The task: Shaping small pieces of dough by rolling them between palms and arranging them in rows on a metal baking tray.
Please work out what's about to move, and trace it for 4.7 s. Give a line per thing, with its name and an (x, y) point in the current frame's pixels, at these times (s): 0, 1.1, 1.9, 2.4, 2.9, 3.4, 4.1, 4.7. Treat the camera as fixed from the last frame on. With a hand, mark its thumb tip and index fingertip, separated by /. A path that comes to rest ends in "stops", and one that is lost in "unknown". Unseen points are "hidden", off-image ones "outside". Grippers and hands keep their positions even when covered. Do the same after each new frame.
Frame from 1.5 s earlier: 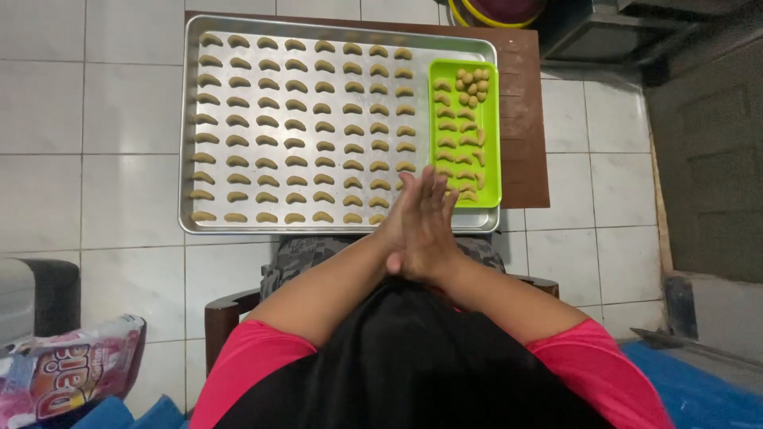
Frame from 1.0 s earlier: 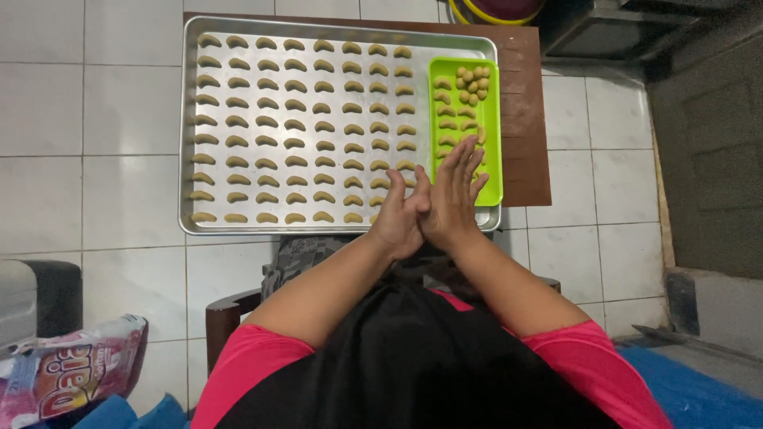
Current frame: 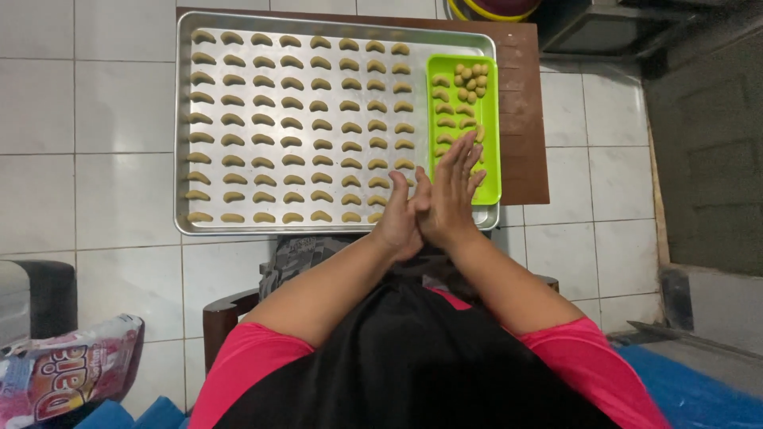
dough piece: hidden hidden (424, 222) hidden hidden hidden hidden (477, 116)
left hand: (385, 163)/(433, 195) (380, 145)/(453, 153) (403, 163)/(416, 165) (421, 170)/(436, 174) (393, 152)/(409, 158) (397, 149)/(408, 150) (385, 139)/(400, 143) (374, 138)/(420, 150)
right hand: (414, 177)/(458, 139) (395, 219)/(430, 150) (415, 228)/(419, 205) (414, 216)/(415, 208) (482, 122)/(488, 118) (482, 124)/(487, 121) (471, 90)/(477, 76) (383, 243)/(382, 156)

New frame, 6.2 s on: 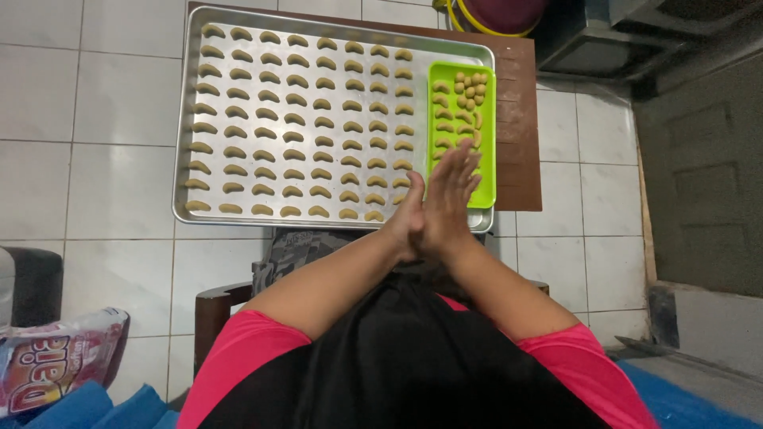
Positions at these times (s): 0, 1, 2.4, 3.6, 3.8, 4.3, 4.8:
left hand: (410, 150)/(472, 175) (398, 156)/(462, 168) (388, 159)/(454, 173) (404, 163)/(466, 190) (396, 155)/(461, 182) (397, 162)/(437, 164) (391, 166)/(439, 166)
right hand: (404, 221)/(448, 152) (386, 270)/(423, 179) (394, 255)/(425, 179) (412, 200)/(445, 154) (411, 204)/(448, 159) (390, 265)/(421, 179) (417, 180)/(463, 138)

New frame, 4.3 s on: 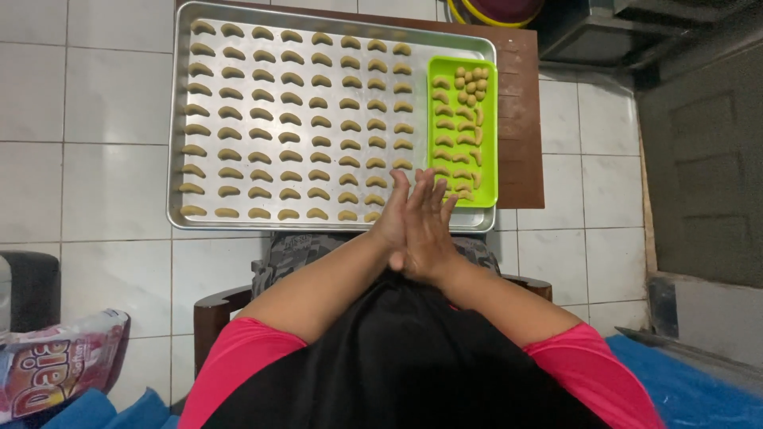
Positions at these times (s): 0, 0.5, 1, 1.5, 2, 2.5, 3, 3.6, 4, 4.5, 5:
dough piece: hidden hidden (414, 213) (414, 215) (415, 217) (416, 219) (426, 204) (436, 189) (441, 181) stops
left hand: (395, 165)/(437, 166) (389, 171)/(438, 169) (374, 164)/(441, 166) (404, 172)/(451, 168) (397, 163)/(452, 185) (390, 176)/(430, 175) (420, 200)/(428, 182) (397, 171)/(400, 165) (401, 166)/(401, 162) (398, 146)/(399, 145) (412, 148)/(413, 144)
right hand: (389, 271)/(420, 183) (416, 184)/(463, 139) (440, 217)/(450, 159) (421, 216)/(440, 157) (410, 199)/(446, 139) (411, 223)/(416, 207) (413, 230)/(414, 227) (444, 189)/(447, 179) (443, 184)/(449, 175) (457, 110)/(466, 102) (455, 109)/(464, 101)

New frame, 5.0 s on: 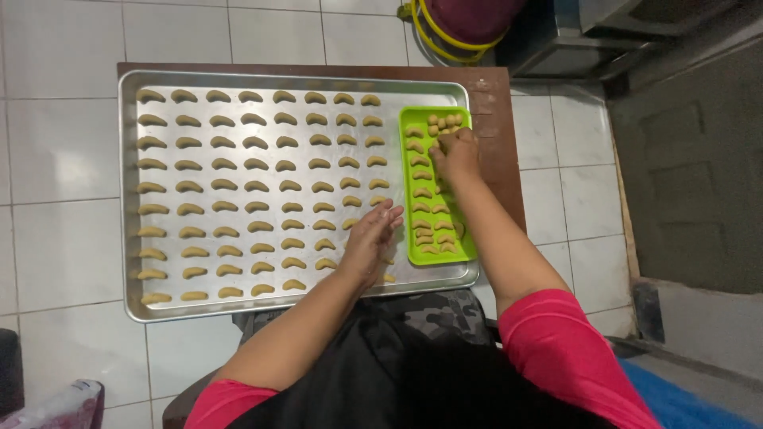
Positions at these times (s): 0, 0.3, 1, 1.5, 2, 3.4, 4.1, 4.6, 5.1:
left hand: (389, 211)/(390, 200) (376, 211)/(378, 201) (373, 246)/(428, 240) (351, 260)/(416, 240) (365, 384)/(394, 270) (361, 256)/(419, 240) (361, 258)/(420, 253) (361, 251)/(416, 237) (369, 248)/(435, 259)
right hand: (431, 150)/(440, 140) (430, 149)/(439, 138) (394, 259)/(430, 202) (371, 362)/(394, 271) (380, 328)/(417, 239) (378, 287)/(414, 238) (393, 259)/(429, 222) (371, 369)/(395, 257) (372, 309)/(417, 226)

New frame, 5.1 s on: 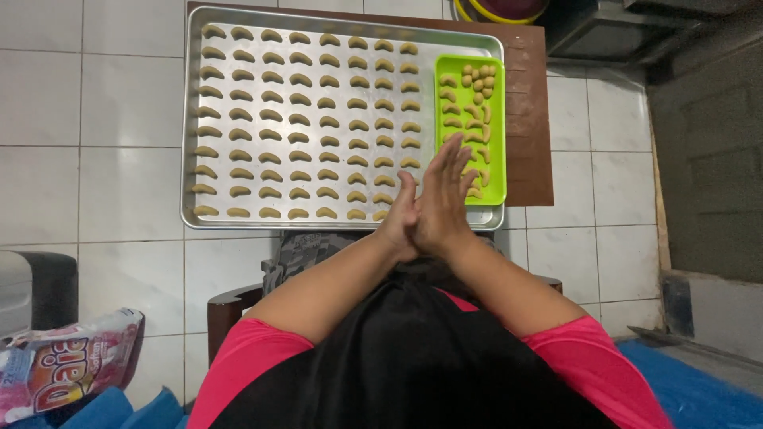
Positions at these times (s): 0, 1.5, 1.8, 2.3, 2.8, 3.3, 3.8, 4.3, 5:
left hand: (400, 165)/(462, 181) (385, 159)/(444, 154) (384, 167)/(444, 162) (401, 163)/(448, 162) (391, 159)/(443, 155) (389, 155)/(444, 160) (395, 162)/(434, 158) (443, 158)/(447, 152) (402, 131)/(403, 128)
right hand: (400, 216)/(447, 147) (403, 243)/(435, 165) (393, 255)/(428, 175) (405, 218)/(443, 159) (408, 194)/(450, 146) (400, 225)/(432, 152) (417, 212)/(426, 191) (432, 192)/(428, 186) (461, 106)/(470, 104)

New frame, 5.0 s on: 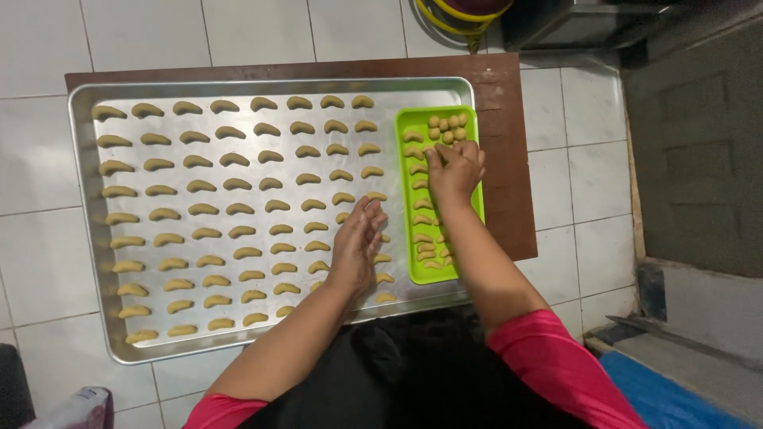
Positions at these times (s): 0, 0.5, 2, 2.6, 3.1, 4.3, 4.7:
left hand: (363, 214)/(365, 197) (364, 215)/(364, 199) (364, 294)/(428, 263) (361, 303)/(430, 282) (367, 309)/(433, 291) (366, 305)/(419, 270) (383, 402)/(415, 285)
right hand: (428, 153)/(438, 150) (431, 122)/(442, 121) (383, 406)/(406, 300) (375, 407)/(407, 298) (371, 341)/(428, 258) (405, 346)/(445, 249) (395, 376)/(430, 273)

